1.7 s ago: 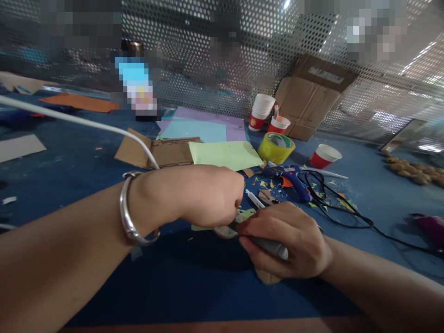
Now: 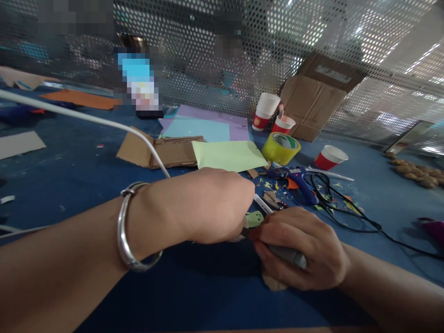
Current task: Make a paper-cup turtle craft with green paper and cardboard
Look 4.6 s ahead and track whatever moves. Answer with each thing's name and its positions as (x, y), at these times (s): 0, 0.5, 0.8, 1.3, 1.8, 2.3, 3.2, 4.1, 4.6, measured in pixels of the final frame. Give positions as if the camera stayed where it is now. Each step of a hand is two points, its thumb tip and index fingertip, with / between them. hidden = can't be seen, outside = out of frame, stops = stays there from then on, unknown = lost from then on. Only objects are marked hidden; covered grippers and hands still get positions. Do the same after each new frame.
gray marker pen: (279, 250) (286, 251) (275, 250) (273, 254) (274, 259) (283, 251) (270, 254) (272, 257) (334, 227)
left hand: (231, 209)/(233, 216) (231, 214)/(230, 220) (234, 211)/(232, 219) (233, 214)/(232, 219) (232, 214)/(232, 215) (233, 215)/(230, 223) (232, 213)/(230, 225) (229, 210)/(233, 217) (235, 210)/(241, 222)
right hand: (260, 244)/(257, 248) (266, 242)/(262, 246) (254, 247)/(250, 244) (254, 247)/(247, 245) (252, 251)/(247, 250) (264, 242)/(260, 246) (251, 246)/(245, 244) (254, 253)/(246, 252) (308, 207)/(306, 212)

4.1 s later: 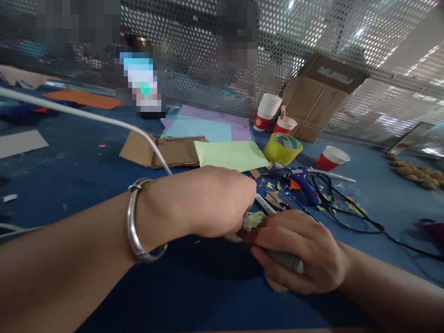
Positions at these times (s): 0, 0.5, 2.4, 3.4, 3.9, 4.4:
paper-cup turtle with green paper head: (237, 233) (237, 233) hidden (256, 217) stops
gray marker pen: (276, 255) (339, 225) hidden (303, 217) hidden hidden
white marker with teal end: (266, 206) (266, 206) (270, 223) (305, 182) (285, 198) (293, 190)
small cardboard circle: hidden (240, 221) (225, 251) stops
left hand: (233, 208)/(236, 215) (239, 208)/(244, 220) unknown
right hand: (259, 251)/(251, 250) (313, 205)/(312, 210) (274, 214)/(276, 217) (294, 195)/(292, 191) (283, 213)/(276, 204) (284, 205)/(280, 198)

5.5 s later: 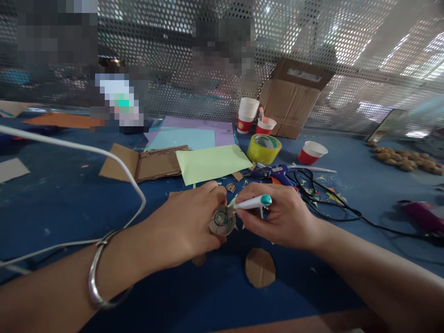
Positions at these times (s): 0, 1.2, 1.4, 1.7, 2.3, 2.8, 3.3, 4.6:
paper-cup turtle with green paper head: (222, 220) (224, 203) (223, 202) (224, 203) (227, 200) (231, 207) (234, 209) hidden
white marker with teal end: (252, 203) (276, 215) (273, 223) (266, 229) (276, 222) (273, 226) (279, 227) (282, 214)
left hand: (221, 232)/(222, 217) (225, 209)/(224, 193) (223, 208)/(220, 195) (226, 209)/(219, 198) (230, 205)/(227, 192) (228, 212)/(232, 199) (229, 215)/(235, 199) unknown
right hand: (242, 211)/(240, 211) (254, 213)/(252, 209) (250, 224)/(248, 219) (245, 230)/(240, 225) (252, 223)/(250, 221) (249, 229)/(246, 219) (251, 229)/(250, 223) (256, 218)/(255, 212)

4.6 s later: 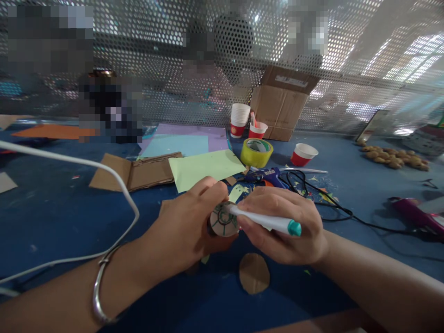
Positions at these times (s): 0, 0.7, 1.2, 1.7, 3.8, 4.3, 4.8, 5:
white marker with teal end: (266, 220) (267, 233) (264, 237) (264, 246) (263, 255) (266, 266) (268, 255) (288, 237)
right hand: (242, 226)/(240, 219) (244, 231)/(240, 226) (243, 234)/(239, 229) (241, 233)/(238, 231) (237, 251)/(237, 247) (236, 250)/(239, 251) (240, 245)/(238, 245) (254, 227)/(251, 219)

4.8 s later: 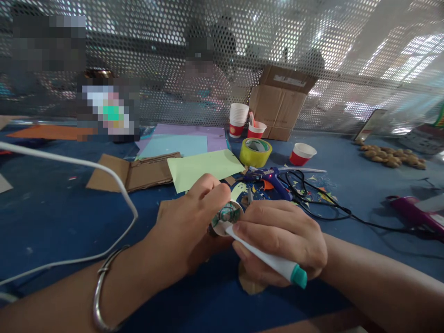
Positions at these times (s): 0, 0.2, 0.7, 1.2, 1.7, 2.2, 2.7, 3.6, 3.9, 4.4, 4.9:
paper-cup turtle with green paper head: (227, 218) (225, 215) (222, 200) (222, 199) (215, 186) (215, 188) (222, 195) stops
white marker with teal end: (266, 256) (286, 237) (262, 188) (257, 187) (273, 188) (268, 210) (262, 220) (267, 218) (267, 221) (270, 223) (270, 225)
left hand: (227, 221)/(226, 213) (234, 223)/(225, 204) (239, 213)/(217, 187) (234, 195)/(220, 200) (223, 183)/(216, 183) (217, 184)/(216, 183) (223, 194)/(220, 194) (223, 191)/(218, 192) (224, 191)/(221, 190) (223, 190)/(218, 188) (222, 191)/(215, 192)
right hand: (238, 246)/(236, 247) (252, 228)/(249, 220) (237, 200)/(240, 181) (236, 196)/(236, 184) (254, 185)/(242, 173) (249, 205)/(240, 205) (241, 216)/(230, 217) (247, 213)/(236, 215) (246, 217)/(237, 220) (249, 218)/(239, 221) (248, 221)/(239, 224)

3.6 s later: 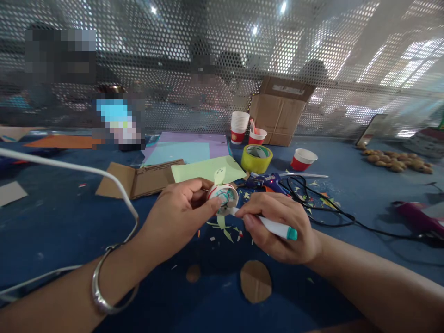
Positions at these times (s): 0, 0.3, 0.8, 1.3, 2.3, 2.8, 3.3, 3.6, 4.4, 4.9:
white marker with teal end: (267, 224) (267, 227) (270, 228) (271, 231) (270, 233) (279, 215) (276, 222) (277, 224) (275, 221) (274, 221)
right hand: (248, 219)/(237, 221) (248, 223)/(238, 225) (250, 224)/(240, 227) (249, 227)/(240, 229) (248, 229)/(240, 232) (261, 208)/(250, 212) (257, 215)/(248, 219) (258, 215)/(248, 221) stops

